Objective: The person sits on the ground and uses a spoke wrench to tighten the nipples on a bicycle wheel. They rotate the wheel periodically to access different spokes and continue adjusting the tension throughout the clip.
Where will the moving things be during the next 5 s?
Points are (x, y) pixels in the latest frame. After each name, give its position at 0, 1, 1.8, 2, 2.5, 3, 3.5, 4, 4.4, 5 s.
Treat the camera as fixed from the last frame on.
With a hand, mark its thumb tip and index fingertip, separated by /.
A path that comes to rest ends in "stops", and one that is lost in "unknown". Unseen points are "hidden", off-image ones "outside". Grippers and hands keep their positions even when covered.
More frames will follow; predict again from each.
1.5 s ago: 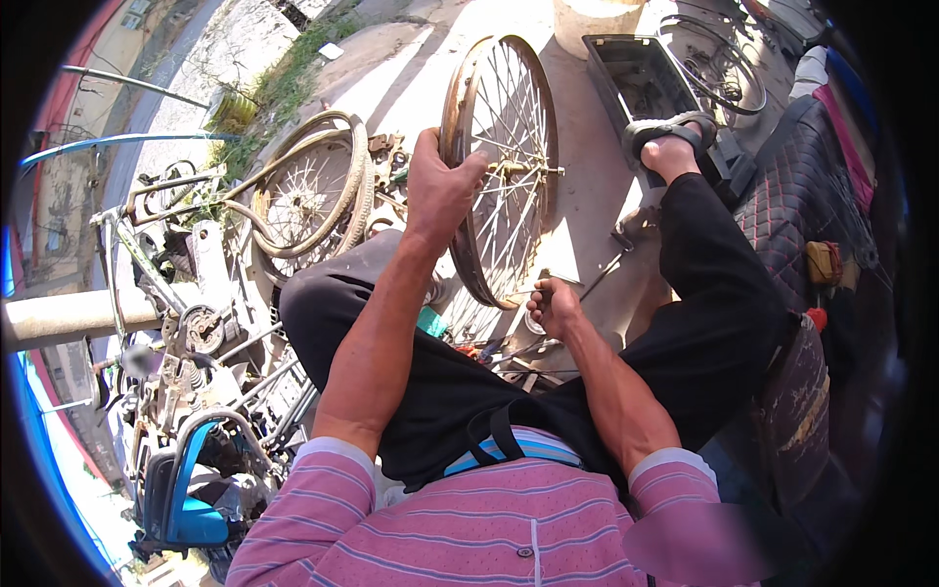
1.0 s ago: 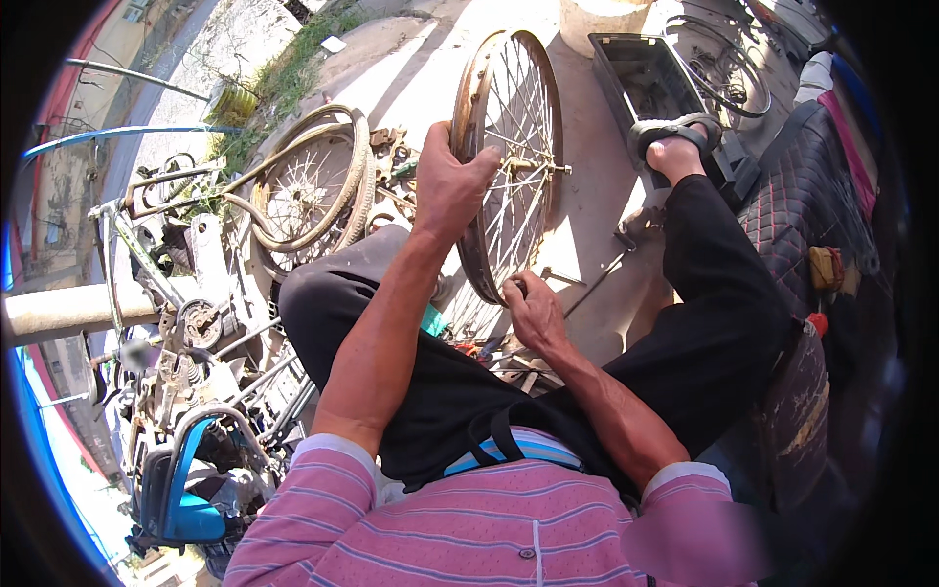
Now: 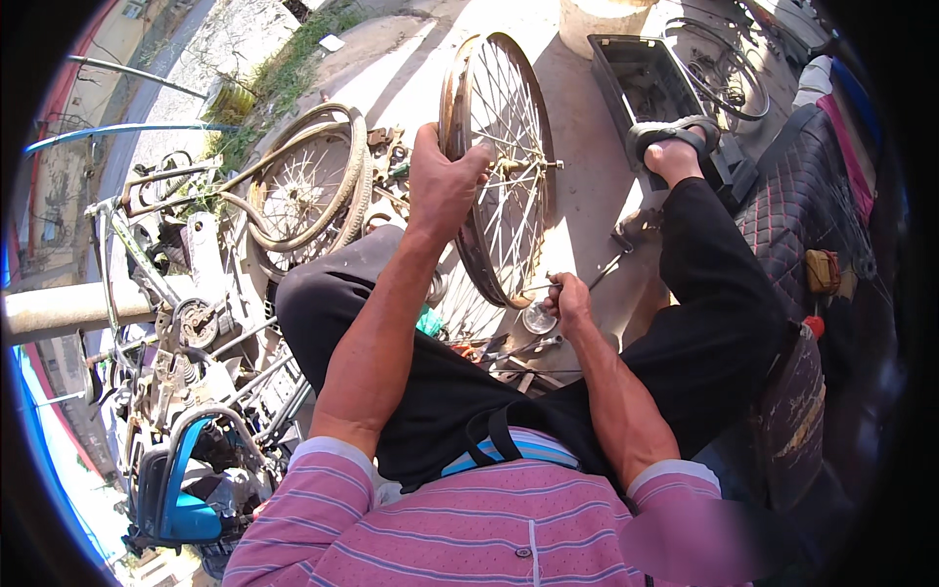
rusty spoked bicycle wheel without tire: (497, 167) (501, 165) (512, 170) (517, 170) (516, 169) (517, 159) stops
small metal spoke wrench: (549, 286) (546, 289) (533, 297) (543, 286) (531, 284) (524, 270) (517, 265) (521, 265) (512, 275) (507, 281)
left hand: (487, 146)/(463, 134) (488, 146)/(464, 134) (508, 153)/(480, 136) (531, 170)/(489, 140) (517, 181)/(488, 173) (512, 167)/(484, 160) (517, 172)/(492, 162) (517, 176)/(492, 165) (515, 177)/(491, 167) (510, 174)/(482, 169)
right hand: (558, 275)/(550, 280) (554, 279)/(545, 283) (522, 289)/(527, 289) (531, 278)/(535, 284) (520, 279)/(522, 285) (525, 260)/(518, 267) (508, 265)/(508, 268) (510, 269)/(509, 266) (504, 278)/(503, 272) (503, 285)/(505, 280)

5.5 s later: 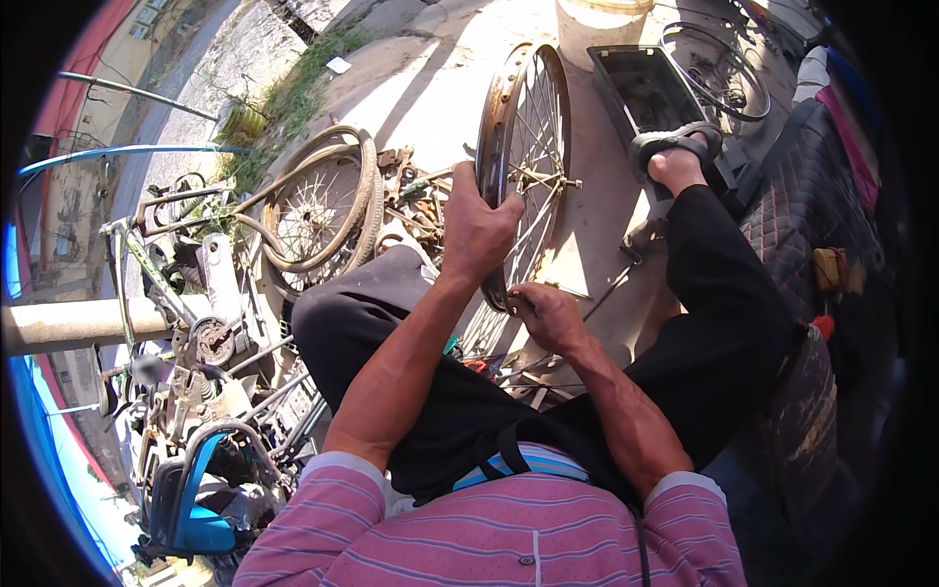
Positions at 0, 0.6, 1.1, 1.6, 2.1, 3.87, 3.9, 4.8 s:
small metal spoke wrench: (516, 298) (522, 297) (564, 255) (545, 298) (542, 300) (529, 294) (531, 294) (543, 299)
left hand: (513, 193)/(487, 189) (517, 191)/(493, 184) (516, 195)/(489, 190) (506, 191)/(482, 188) (503, 189)/(479, 187) (519, 193)/(493, 188) (520, 194)/(494, 188) (492, 185)/(471, 175)
right hand: (514, 304)/(513, 293) (517, 302)/(517, 293) (550, 255)/(546, 260) (560, 276)/(543, 294) (553, 287)/(541, 296) (524, 295)/(524, 290) (524, 294)/(525, 289) (557, 289)/(545, 291)

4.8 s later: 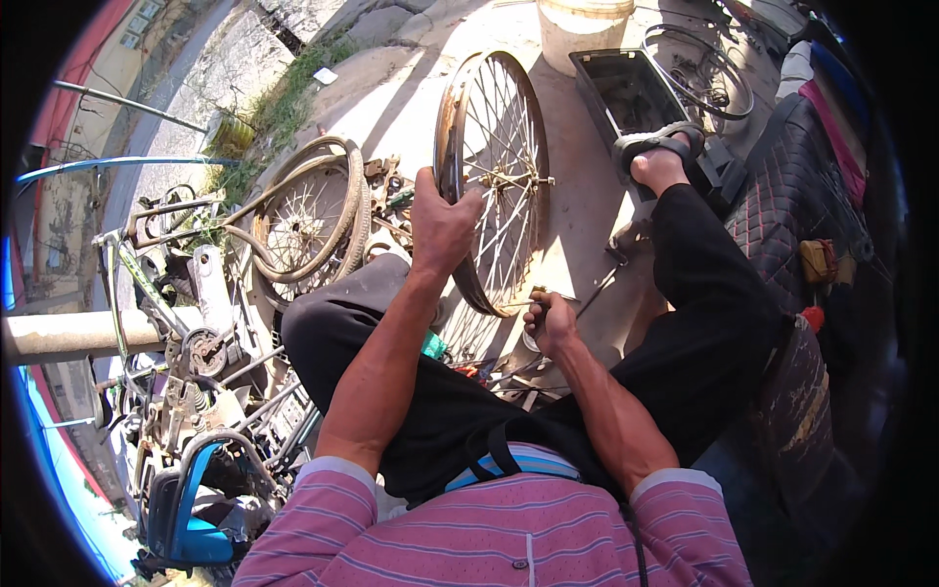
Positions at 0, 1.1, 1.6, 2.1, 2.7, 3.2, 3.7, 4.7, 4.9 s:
rusty spoked bicycle wheel without tire: (493, 181) (517, 190) (523, 189) (512, 187) (502, 185) (500, 183) (498, 184) (511, 185) (513, 185)
small metal spoke wrench: (530, 302) (513, 303) (517, 299) (537, 297) (537, 306) (534, 307) (531, 310) (494, 300) (504, 306)
left hand: (475, 191)/(455, 182) (511, 205)/(487, 202) (509, 206)/(488, 198) (497, 195)/(478, 187) (487, 190)/(462, 192) (481, 189)/(459, 191) (475, 188)/(455, 191) (492, 198)/(476, 187) (501, 193)/(483, 184)
right hand: (544, 292)/(532, 295) (509, 300)/(508, 304) (510, 301)/(510, 296) (549, 287)/(538, 289) (550, 297)/(541, 298) (543, 303)/(537, 302) (545, 304)/(536, 303) (492, 306)/(492, 294) (494, 314)/(494, 296)

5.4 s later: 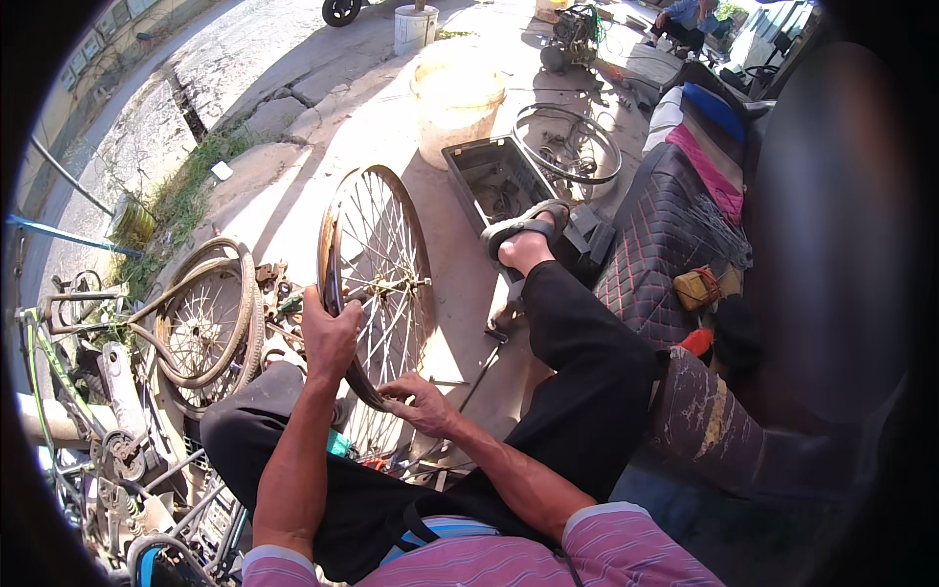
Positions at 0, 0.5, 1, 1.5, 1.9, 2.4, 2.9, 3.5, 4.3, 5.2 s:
small metal spoke wrench: (393, 396) (403, 388) (408, 377) (404, 381) (423, 383) stops
left hand: (356, 300)/(340, 296) (373, 301)/(353, 301) (382, 298)/(362, 292) (377, 295)/(356, 295) (375, 298)/(353, 298) (366, 299)/(346, 292) (362, 298)/(345, 290) (369, 301)/(350, 297) (378, 304)/(361, 298) (367, 302)/(351, 297)
right hand: (385, 406)/(380, 391) (392, 390)/(386, 383) (396, 381)/(396, 376) (396, 382)/(398, 373) (431, 370)/(426, 367) (441, 377)/(432, 374) (439, 381)/(431, 375) (427, 385)/(427, 392) (420, 390)/(429, 393) (427, 379)/(424, 383)

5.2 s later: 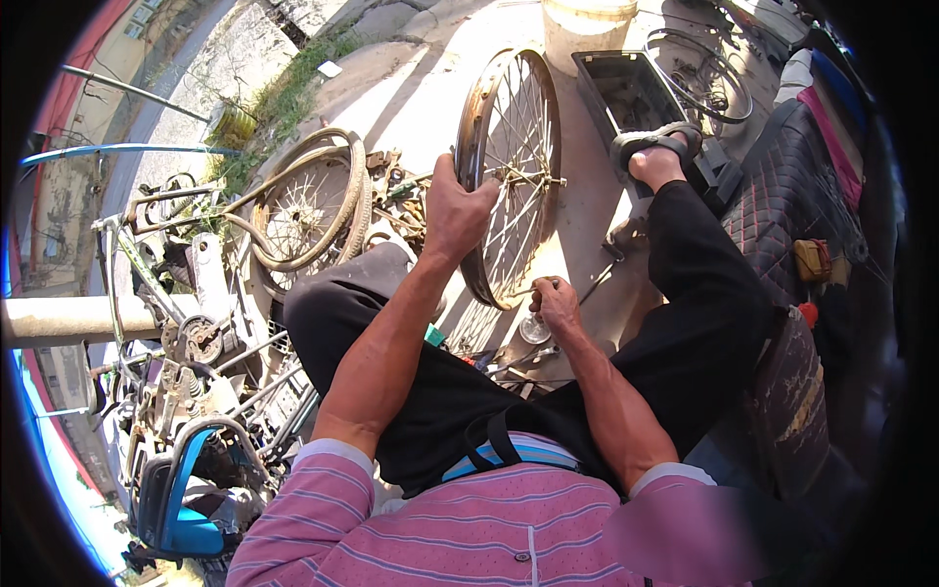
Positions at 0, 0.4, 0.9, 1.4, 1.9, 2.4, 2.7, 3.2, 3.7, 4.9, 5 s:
small metal spoke wrench: (531, 291) (527, 295) (518, 294) (507, 292) (503, 290) (508, 302) (515, 298) (535, 276) (532, 280) (534, 294) (533, 294)
right hand: (538, 280)/(534, 285) (538, 286)/(536, 294) (526, 300)/(531, 297) (502, 306)/(502, 293) (502, 307)/(501, 291) (508, 310)/(506, 300) (512, 297)/(511, 288) (541, 273)/(536, 272) (548, 274)/(538, 272) (544, 281)/(535, 288) (542, 282)/(533, 289)

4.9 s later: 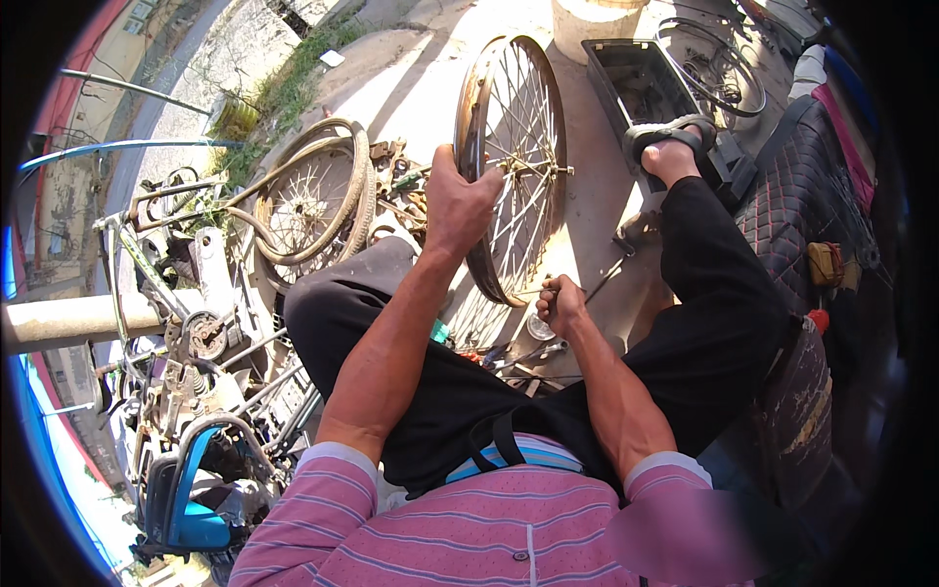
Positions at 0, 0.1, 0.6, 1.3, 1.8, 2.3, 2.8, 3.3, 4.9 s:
small metal spoke wrench: (543, 289) (542, 289) (519, 301) (525, 291) (548, 283) (543, 290) (534, 290) (538, 287) (510, 294)
right hand: (553, 277)/(543, 283) (551, 278)/(541, 285) (513, 307)/(513, 297) (525, 292)/(520, 285) (561, 274)/(554, 276) (558, 280)/(547, 281) (541, 279)/(534, 283) (542, 270)/(537, 280) (502, 294)/(503, 291)

